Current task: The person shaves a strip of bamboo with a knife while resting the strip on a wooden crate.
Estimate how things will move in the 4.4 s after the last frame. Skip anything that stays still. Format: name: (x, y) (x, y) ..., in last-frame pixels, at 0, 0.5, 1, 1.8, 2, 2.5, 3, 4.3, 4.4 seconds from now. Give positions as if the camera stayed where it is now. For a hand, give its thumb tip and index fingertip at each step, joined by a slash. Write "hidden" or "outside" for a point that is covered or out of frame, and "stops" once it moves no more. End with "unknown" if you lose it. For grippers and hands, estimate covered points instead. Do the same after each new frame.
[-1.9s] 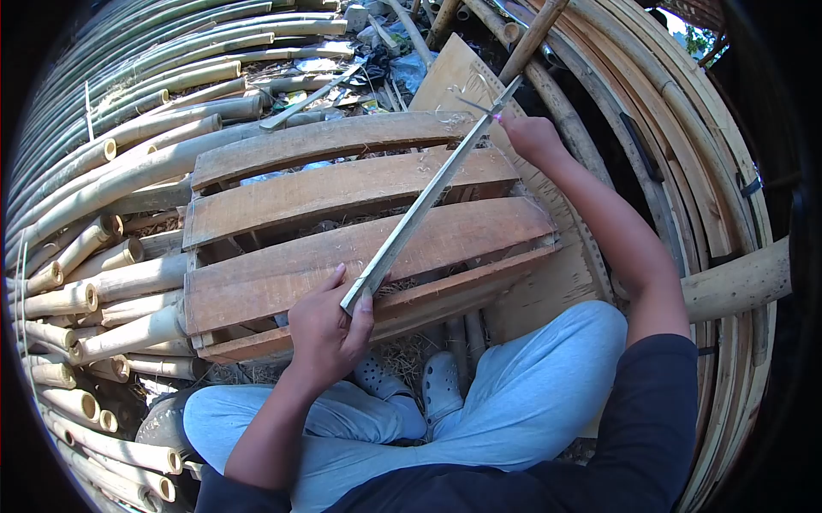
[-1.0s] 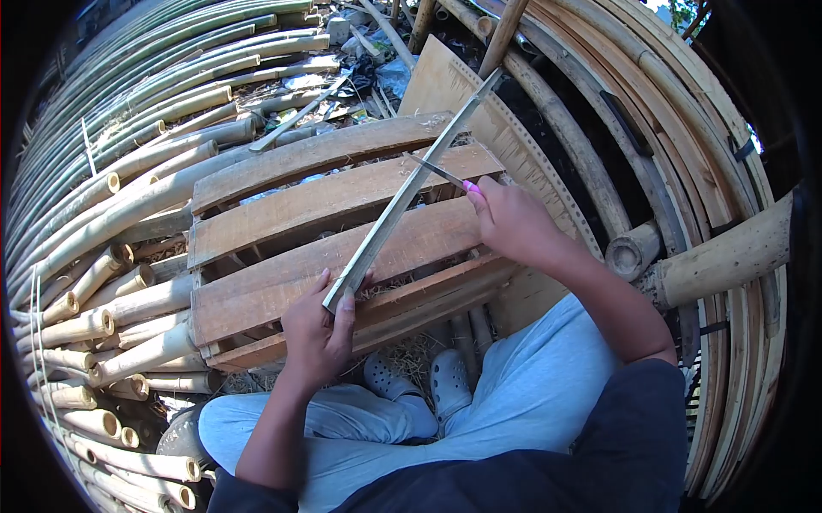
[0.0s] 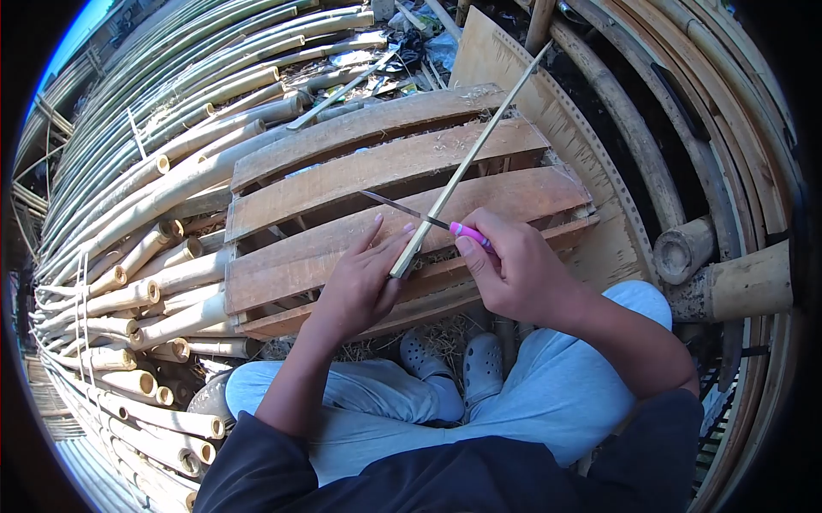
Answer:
flat bamboo strip: (467, 160) (456, 162) (452, 159) (456, 159) (458, 160) (458, 161) (451, 161) stops
knife with pink handle: (453, 228) (419, 232) (445, 186) (417, 234) (417, 243) (421, 240) (517, 167) (489, 215) (489, 215)
left hand: (395, 271)/(418, 228) (387, 262)/(411, 241) (393, 260)/(408, 235) (392, 263)/(406, 248) (395, 265)/(409, 249) (396, 263)/(411, 245) (390, 252)/(410, 234) stops
right hand: (465, 243)/(475, 246) (438, 245)/(449, 240) (459, 210)/(468, 202) (421, 250)/(426, 215) (423, 253)/(423, 227) (425, 252)/(428, 235) (537, 202)/(540, 188) (615, 112)/(513, 119) (616, 113)/(512, 116)

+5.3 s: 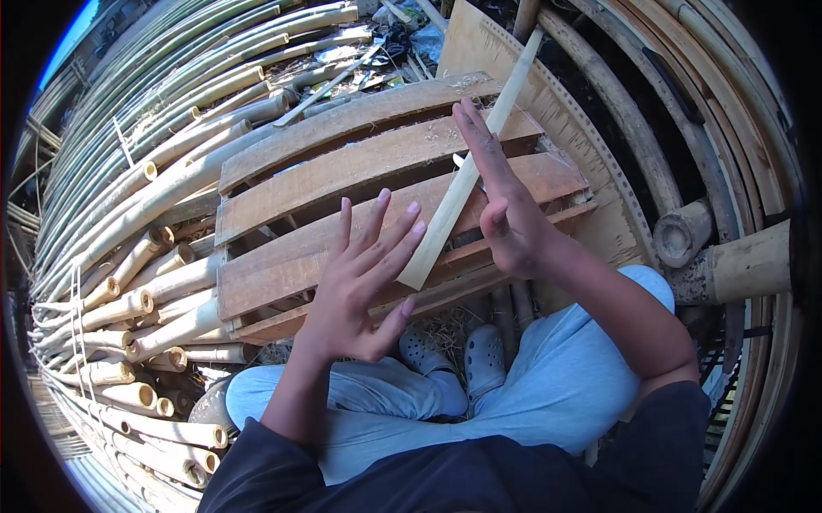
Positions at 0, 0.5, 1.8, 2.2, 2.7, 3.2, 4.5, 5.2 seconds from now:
flat bamboo strip: (478, 156) (478, 156) (478, 156) (478, 156) (478, 156) (478, 156) (415, 130) (410, 128)
knife with pink handle: (462, 164) (462, 164) (462, 164) (462, 164) (462, 164) (462, 164) (495, 122) (523, 92)
left hand: (416, 302)/(435, 231) (227, 329)/(270, 245) (200, 270)/(282, 187) (169, 296)/(192, 211) (279, 338)/(209, 228) (328, 233)/(225, 199) (316, 233)/(329, 230) (303, 231)/(321, 241)
right hand: (472, 227)/(462, 109) (211, 409)/(200, 240) (259, 279)/(230, 126) outside/(107, 341) (249, 217)/(177, 233) (507, 90)/(505, 128) (511, 128)/(518, 140) (526, 96)/(538, 101)

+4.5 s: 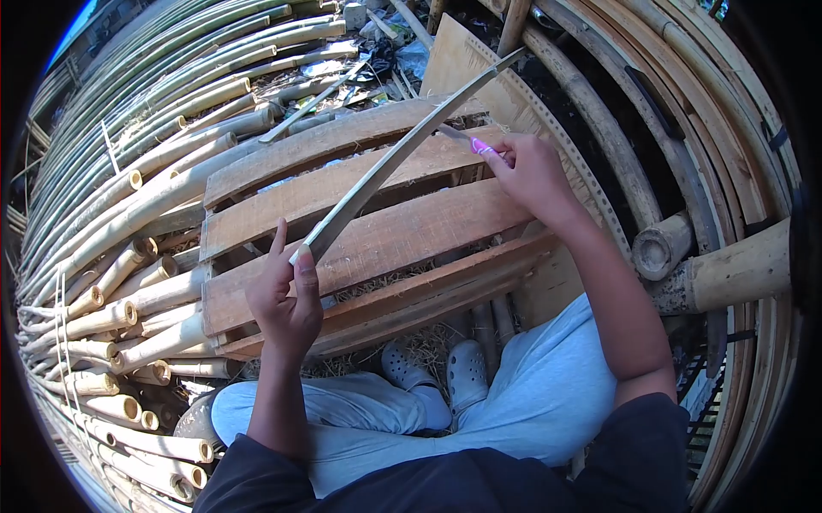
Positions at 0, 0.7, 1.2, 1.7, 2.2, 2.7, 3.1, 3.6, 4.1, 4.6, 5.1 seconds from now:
flat bamboo strip: (398, 153) (394, 150) (403, 162) (413, 202) (413, 182) (419, 183) (416, 182) (418, 179) (418, 178) (417, 179) (420, 186)
knife with pink handle: (477, 145) (504, 114) (506, 124) (567, 104) (441, 197) (370, 281) (382, 258) (384, 237) (380, 254) (400, 200) (413, 186)
left hand: (301, 254)/(313, 251) (289, 251)/(305, 261) (324, 251)/(321, 232) (350, 289)/(355, 278) (359, 288)/(361, 257) (362, 297)/(370, 265) (358, 296)/(370, 269) (358, 294)/(371, 266) (359, 288)/(366, 258) (363, 288)/(372, 257) (365, 292)/(376, 258)
right hand: (492, 149)/(498, 161) (507, 116)/(520, 121) (522, 125)/(529, 132) (563, 114)/(558, 117) (449, 210)/(451, 212) (379, 266)/(400, 277) (395, 228)/(419, 245) (406, 206)/(428, 227) (388, 240)/(415, 259) (412, 187)/(434, 210) (419, 188)/(443, 209)

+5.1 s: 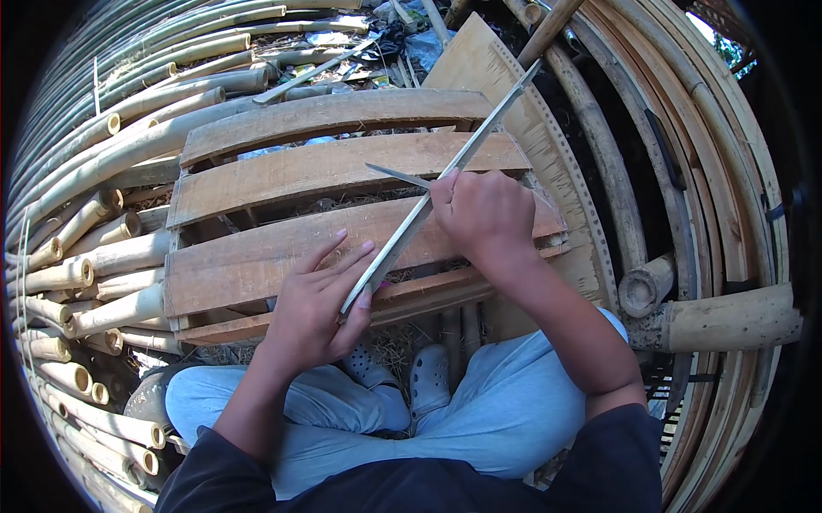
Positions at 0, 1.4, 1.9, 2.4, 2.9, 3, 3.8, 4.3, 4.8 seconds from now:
flat bamboo strip: (441, 187) (444, 183) (445, 179) (434, 183) (424, 184) (423, 184) stops
knife with pink handle: (432, 186) (440, 201) (472, 135) (491, 131) (487, 124) (496, 116) (499, 112) (503, 109) (508, 101)
left hand: (360, 295)/(377, 258) (362, 295)/(375, 263) (363, 294)/(375, 264) (358, 292)/(372, 259) (357, 290)/(369, 255) (356, 291)/(368, 257) (357, 289)/(366, 255) (353, 277)/(361, 251) (355, 278)/(368, 250)
right hand: (434, 188)/(453, 215) (457, 168)/(476, 189) (478, 123)/(497, 144) (497, 117)/(506, 138) (492, 112)/(506, 128) (500, 104)/(512, 123) (502, 104)/(514, 122) (511, 103)/(522, 121) (505, 97)/(517, 115)

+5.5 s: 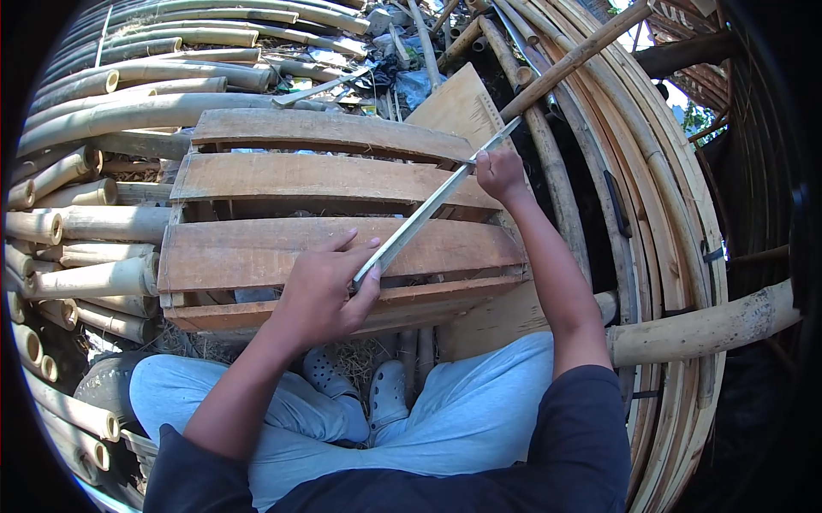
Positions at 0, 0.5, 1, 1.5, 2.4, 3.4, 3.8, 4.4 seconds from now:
knife with pink handle: (475, 163) (477, 162) (484, 153) (494, 148) (478, 159) (461, 190) (468, 176) (515, 201)
right hand: (478, 152)/(482, 164) (487, 146)/(490, 159) (485, 150)/(487, 161) (503, 139)/(506, 153) (486, 149)/(490, 166) (464, 184)/(467, 205) (480, 171)/(482, 193) (517, 191)/(523, 208)

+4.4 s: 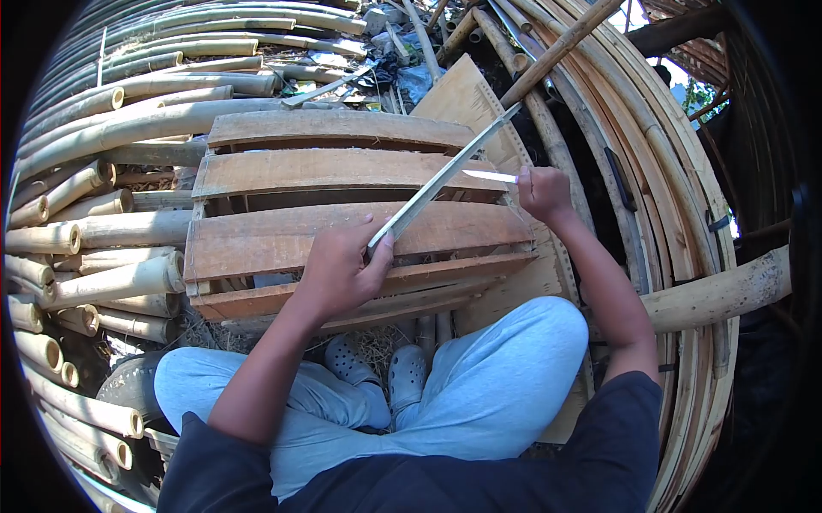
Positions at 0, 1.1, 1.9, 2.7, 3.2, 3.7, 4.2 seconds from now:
flat bamboo strip: (444, 174) (448, 177) (453, 180) (467, 178) (473, 175) (491, 174) (482, 175)
knife with pink handle: (518, 180) (512, 125) (542, 133) (468, 199) (470, 187) (493, 184) (457, 205)
left hand: (389, 239)/(387, 233) (393, 239)/(392, 240) (397, 240)/(394, 243) (403, 252)/(407, 233) (415, 246)/(419, 223) (422, 243)/(428, 227) (407, 251)/(421, 225)
right hand: (519, 169)/(527, 186) (522, 122)/(520, 134) (553, 133)/(547, 148) (474, 212)/(473, 205) (475, 195)/(475, 193) (502, 189)/(496, 196) (466, 204)/(467, 216)

